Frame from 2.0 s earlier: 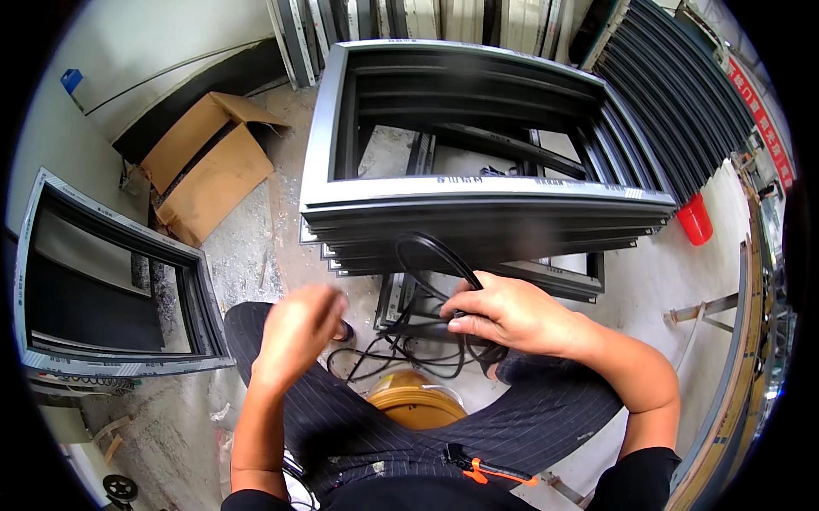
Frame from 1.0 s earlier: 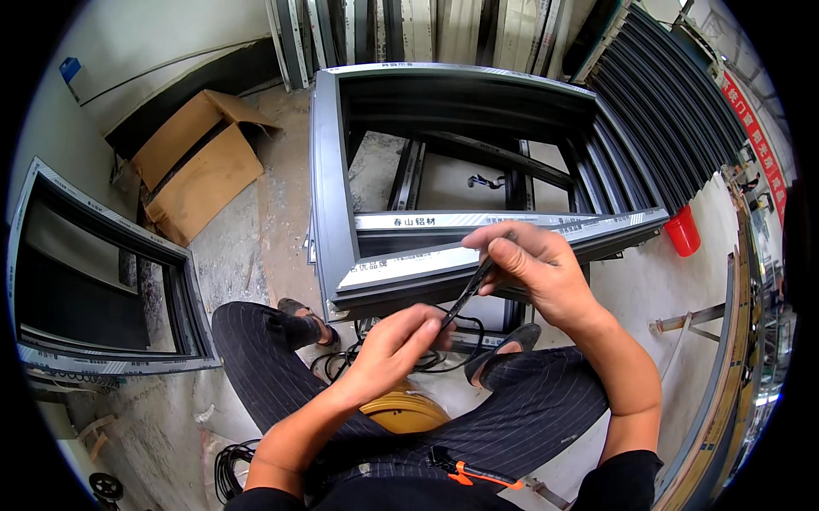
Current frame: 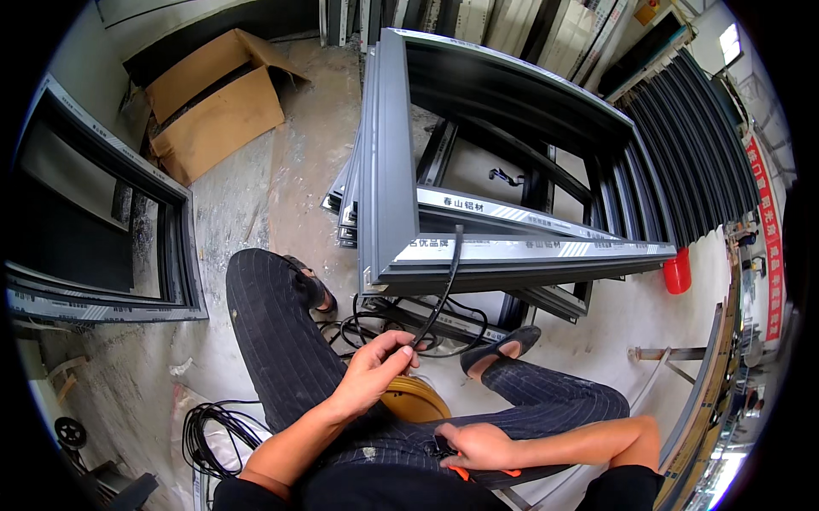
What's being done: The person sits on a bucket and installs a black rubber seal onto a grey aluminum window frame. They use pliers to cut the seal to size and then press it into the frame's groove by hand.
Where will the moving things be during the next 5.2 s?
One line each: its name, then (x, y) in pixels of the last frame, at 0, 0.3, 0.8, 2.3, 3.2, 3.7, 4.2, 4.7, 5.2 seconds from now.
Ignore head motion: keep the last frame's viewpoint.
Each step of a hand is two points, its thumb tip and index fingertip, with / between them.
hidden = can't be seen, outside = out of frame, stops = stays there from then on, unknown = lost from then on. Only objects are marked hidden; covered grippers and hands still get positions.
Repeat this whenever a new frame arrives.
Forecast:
orange-handled pliers: (466, 462) (454, 428) (448, 404) (464, 359) (451, 354) (457, 356) (461, 358) stops
right hand: (442, 462)/(447, 438) (448, 397)/(431, 381) (436, 404)/(418, 383) (459, 391)/(453, 356) (451, 383)/(452, 344) (470, 375)/(465, 347) (459, 381)/(455, 348) (455, 385)/(455, 353) (473, 370)/(476, 352)

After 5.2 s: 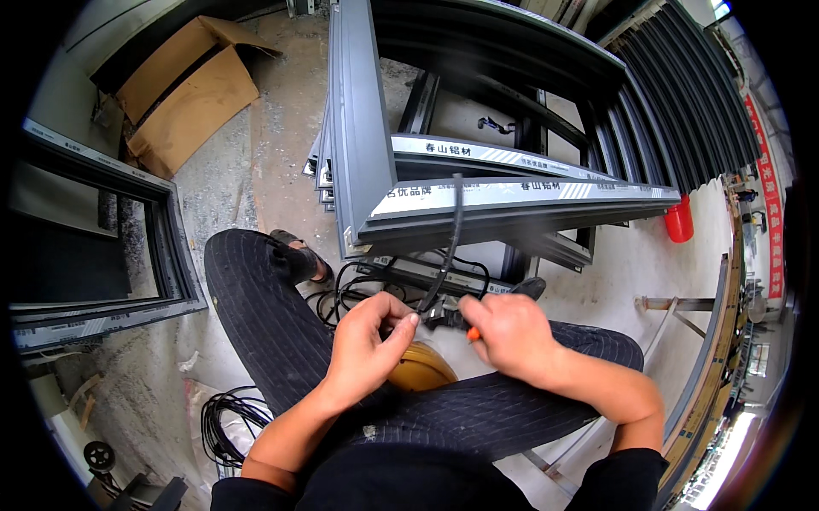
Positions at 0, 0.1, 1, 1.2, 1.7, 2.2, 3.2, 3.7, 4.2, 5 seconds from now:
black rubber seal strip: (426, 301) (418, 301) (372, 291) (378, 382) (459, 332) (504, 302) (396, 304) (357, 304) (347, 252) (348, 278)
orange-handled pliers: (461, 324) (484, 303) (473, 314) (507, 286) (571, 255) (576, 255) stops
left hand: (414, 320)/(406, 322) (405, 317)/(400, 322) (361, 313)/(375, 340) (375, 459)/(418, 486) (543, 472)/(610, 467) (538, 319)/(507, 328) (381, 287)/(425, 315) (349, 330)/(395, 320) (340, 233)/(334, 228) (353, 242)/(347, 232)
right hand: (476, 332)/(478, 312) (492, 315)/(502, 299) (457, 309)/(461, 310) (505, 262)/(505, 270) (580, 245)/(575, 243) (580, 249)/(584, 254) (578, 256)/(588, 257) (408, 379)/(385, 316) (364, 297)/(369, 290) (352, 320)/(356, 318)

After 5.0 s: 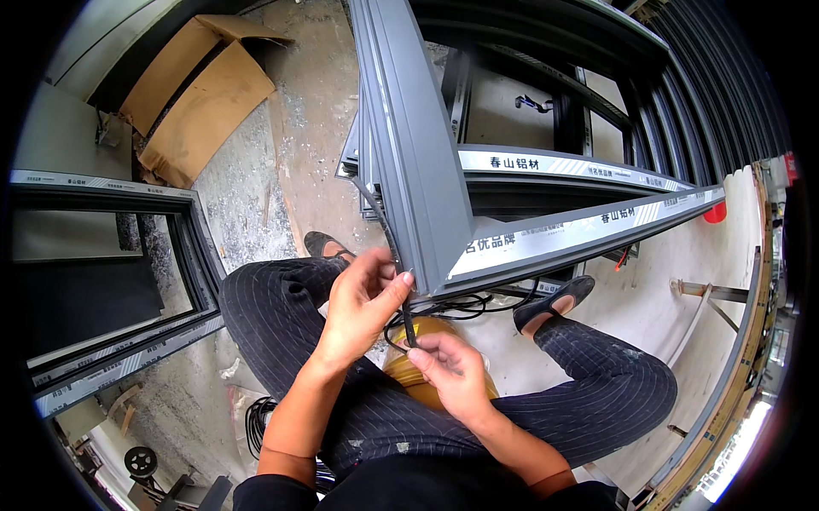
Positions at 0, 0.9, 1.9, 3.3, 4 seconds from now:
black rubber seal strip: (406, 313) (401, 307) (400, 297) (412, 309) (439, 290)
left hand: (411, 278)/(401, 264) (391, 233)/(403, 242) (378, 153)/(397, 171) (400, 245)/(413, 256) (413, 293)/(421, 291)
right hand: (412, 355)/(414, 348) (412, 345)/(412, 334) (415, 341)/(412, 329) (427, 339)/(428, 324) (467, 295)/(471, 286)

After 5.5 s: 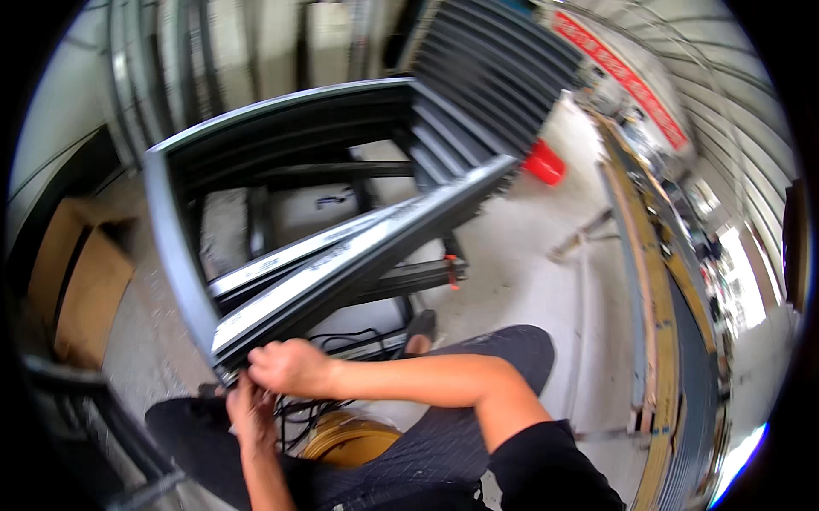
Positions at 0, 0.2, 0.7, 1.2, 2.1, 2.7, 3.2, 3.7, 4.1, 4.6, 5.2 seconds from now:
grey aluminum window frame: (322, 192) (322, 192) (314, 189) (287, 190) (264, 210) (270, 205) (269, 201) (271, 200) (273, 203) (273, 202) (289, 192)
black rubber seal strip: (282, 402) (298, 375) (411, 299) (371, 267) (421, 312) (388, 329) (444, 320) (454, 309) (451, 308) (460, 313) (462, 312)
left hand: (238, 370)/(253, 371) (255, 363)/(272, 366) (263, 360)/(283, 365) (205, 345)/(216, 350) (146, 317)/(155, 324) (147, 314)/(152, 326) (156, 314)/(162, 325) (165, 310)/(175, 324) (179, 310)/(196, 323) (198, 309)/(212, 320) (232, 303)/(247, 316)
right hand: (271, 375)/(271, 371) (333, 348)/(316, 341) (489, 194)/(490, 185) (389, 201)/(404, 208) (481, 242)/(483, 227) (557, 280)/(541, 269) (495, 251)/(496, 253) (487, 240)/(487, 243) (481, 251)/(484, 254) (481, 257)/(483, 261) (475, 262)/(478, 266)

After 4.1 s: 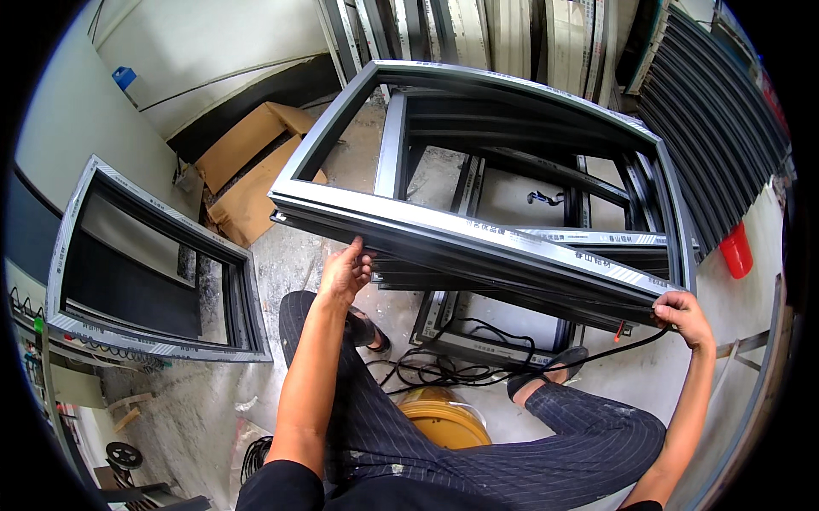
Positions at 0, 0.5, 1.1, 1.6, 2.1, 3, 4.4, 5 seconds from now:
grey aluminum window frame: (486, 176) (487, 175) (504, 171) (506, 171) (502, 171) (513, 169) (510, 180) (508, 190)
black rubber seal strip: (608, 353) (613, 361) (614, 361) (614, 361) (614, 363) (617, 365) (511, 329) (628, 377)
left hand: (358, 236)/(369, 252) (378, 242)/(387, 257) (415, 250)/(423, 268) (475, 269)/(480, 284) (355, 235)/(369, 257) (547, 290)/(551, 309) (380, 172)/(370, 169) (455, 252)/(460, 262)
right hand: (658, 309)/(658, 314) (655, 315)/(655, 320) (648, 318)/(648, 323) (643, 321)/(644, 324) (639, 323)/(641, 328) (628, 329)/(632, 333) (571, 356)/(571, 326) (655, 419)/(657, 390)

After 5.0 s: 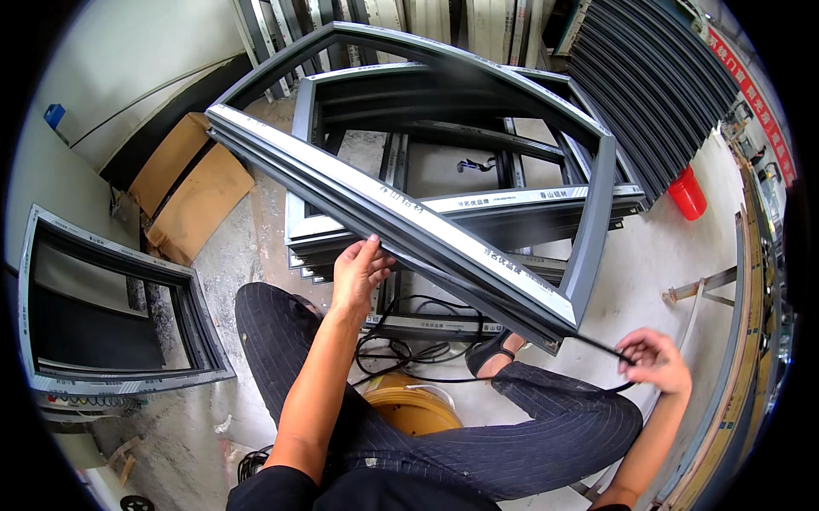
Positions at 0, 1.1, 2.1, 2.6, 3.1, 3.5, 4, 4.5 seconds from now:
grey aluminum window frame: (429, 160) (429, 160) (429, 160) (429, 160) (429, 160) (429, 160) (433, 155) (472, 181)
black rubber seal strip: (582, 340) (576, 350) (574, 354) (559, 353) (563, 356) (570, 352) stops
left hand: (375, 235)/(383, 245) (422, 266)/(424, 284) (363, 228)/(376, 243) (503, 319)/(507, 334) (534, 339)/(535, 357) (399, 269)/(415, 286) (457, 210)/(446, 202) (399, 176)/(415, 187)
right hand: (623, 378)/(620, 347) (600, 361)/(596, 365) (593, 363)/(591, 365) (589, 369)/(587, 369) (589, 369)/(588, 371) (602, 352)/(599, 352) (556, 247)/(571, 255) (506, 291)/(521, 310)

